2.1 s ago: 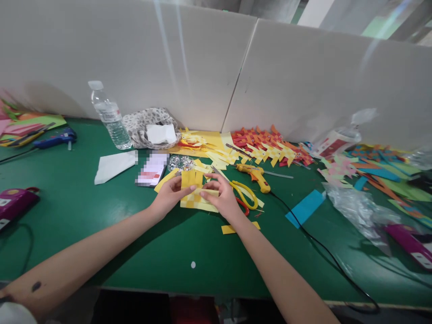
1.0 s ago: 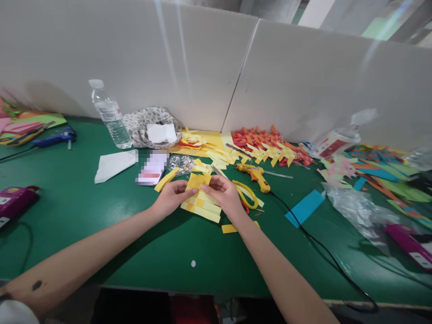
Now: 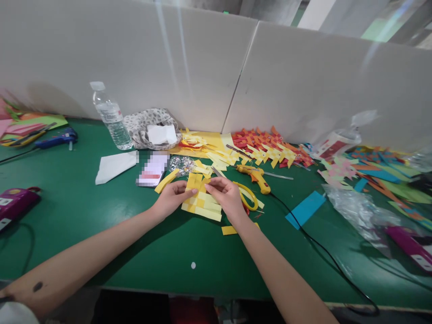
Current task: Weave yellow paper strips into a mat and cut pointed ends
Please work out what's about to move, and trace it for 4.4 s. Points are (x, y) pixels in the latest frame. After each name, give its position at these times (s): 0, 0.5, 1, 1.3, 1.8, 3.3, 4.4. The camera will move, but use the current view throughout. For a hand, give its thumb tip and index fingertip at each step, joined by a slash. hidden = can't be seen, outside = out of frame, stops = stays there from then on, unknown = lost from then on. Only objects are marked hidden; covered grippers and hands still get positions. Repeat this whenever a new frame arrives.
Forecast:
woven yellow paper mat: (200, 197) (201, 198) (201, 201) (201, 199) (202, 211) (200, 204) (200, 203)
left hand: (199, 192)/(198, 189) (199, 192)/(199, 188) (199, 193)/(198, 192) (195, 187)/(193, 188) (200, 194)/(198, 195) (200, 199)/(198, 196) (201, 201)/(201, 196)
right hand: (204, 186)/(208, 183) (203, 186)/(209, 181) (200, 190)/(207, 176) (201, 189)/(209, 174) (202, 190)/(209, 173) (206, 185)/(214, 171) (200, 190)/(205, 181)

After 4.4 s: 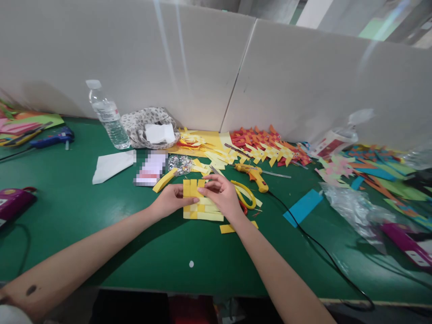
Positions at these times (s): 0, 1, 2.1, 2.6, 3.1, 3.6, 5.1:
woven yellow paper mat: (198, 202) (195, 198) (186, 187) (187, 187) (188, 188) (188, 188) (193, 196)
left hand: (200, 200)/(200, 195) (197, 191)/(195, 189) (189, 183)/(187, 180) (190, 183)/(188, 182) (192, 184)/(189, 184) (191, 184)/(188, 183) (193, 185)/(192, 187)

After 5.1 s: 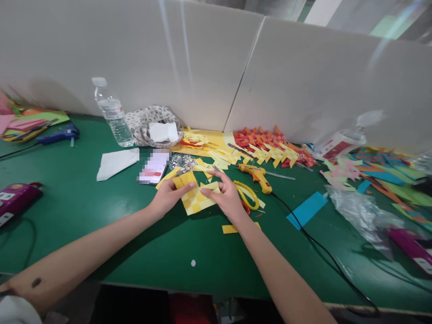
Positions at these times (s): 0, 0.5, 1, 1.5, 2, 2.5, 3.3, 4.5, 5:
left hand: (196, 185)/(195, 187) (195, 182)/(195, 177) (198, 189)/(200, 185) (198, 189)/(199, 187) (194, 182)/(192, 176) (197, 192)/(195, 187) (193, 184)/(189, 181) (195, 185)/(192, 183) (196, 186)/(192, 186)

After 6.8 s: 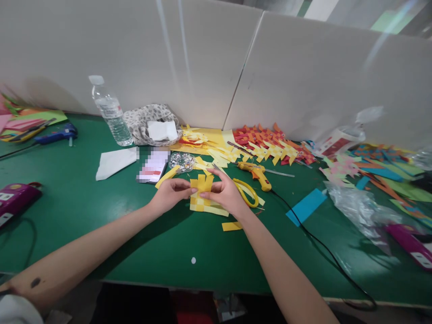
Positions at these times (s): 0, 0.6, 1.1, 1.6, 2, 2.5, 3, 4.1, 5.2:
yellow hot glue gun: (256, 172) (256, 172) (256, 172) (256, 172) (256, 172) (256, 172) (256, 172) (253, 168) (224, 171)
left hand: (200, 192)/(193, 193) (196, 186)/(191, 184) (199, 208)/(193, 206) (201, 209)/(191, 204) (202, 210)/(192, 204) (201, 211)/(191, 194) (202, 211)/(192, 193) (200, 210)/(200, 198) (197, 208)/(201, 207)
right hand: (201, 195)/(206, 170) (200, 196)/(204, 173) (200, 195)/(202, 176) (203, 192)/(203, 174) (203, 192)/(204, 174) (203, 191)/(198, 173) (200, 185)/(196, 172) (242, 167)/(247, 158) (230, 179)/(231, 168)

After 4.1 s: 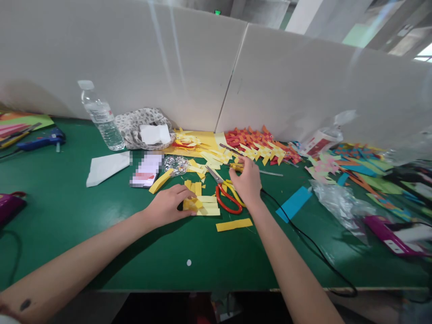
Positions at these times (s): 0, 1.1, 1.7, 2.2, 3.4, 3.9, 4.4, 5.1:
yellow hot glue gun: (243, 169) (216, 172) (211, 176) stops
left hand: (194, 211)/(194, 200) (191, 210)/(195, 209) stops
right hand: (233, 168)/(238, 159) (222, 180)/(222, 169) (220, 183)/(217, 174) (220, 183)/(216, 177) (221, 181)/(219, 186) (218, 185)/(219, 183) stops

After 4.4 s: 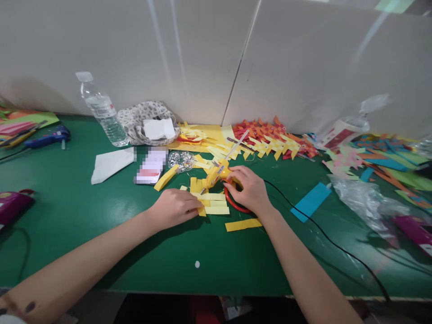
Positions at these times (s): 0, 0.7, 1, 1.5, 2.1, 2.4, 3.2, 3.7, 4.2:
yellow hot glue gun: (219, 174) (219, 174) (218, 173) (217, 171) (217, 171) (217, 170) (234, 167) (239, 170) (238, 167)
left hand: (199, 207)/(203, 207) (199, 208)/(202, 208) (199, 208)/(202, 207) (199, 208)/(202, 208) (199, 208)/(202, 208) (199, 208)/(202, 208) (202, 209)/(200, 195) (201, 209)/(195, 200) (202, 209)/(194, 200)
right hand: (226, 184)/(227, 182) (226, 183)/(226, 182) (226, 183)/(226, 182) (227, 183)/(226, 181) (226, 183)/(225, 181) (226, 183)/(225, 181) (237, 173)/(240, 173) (242, 175)/(245, 175) (231, 180)/(226, 179)

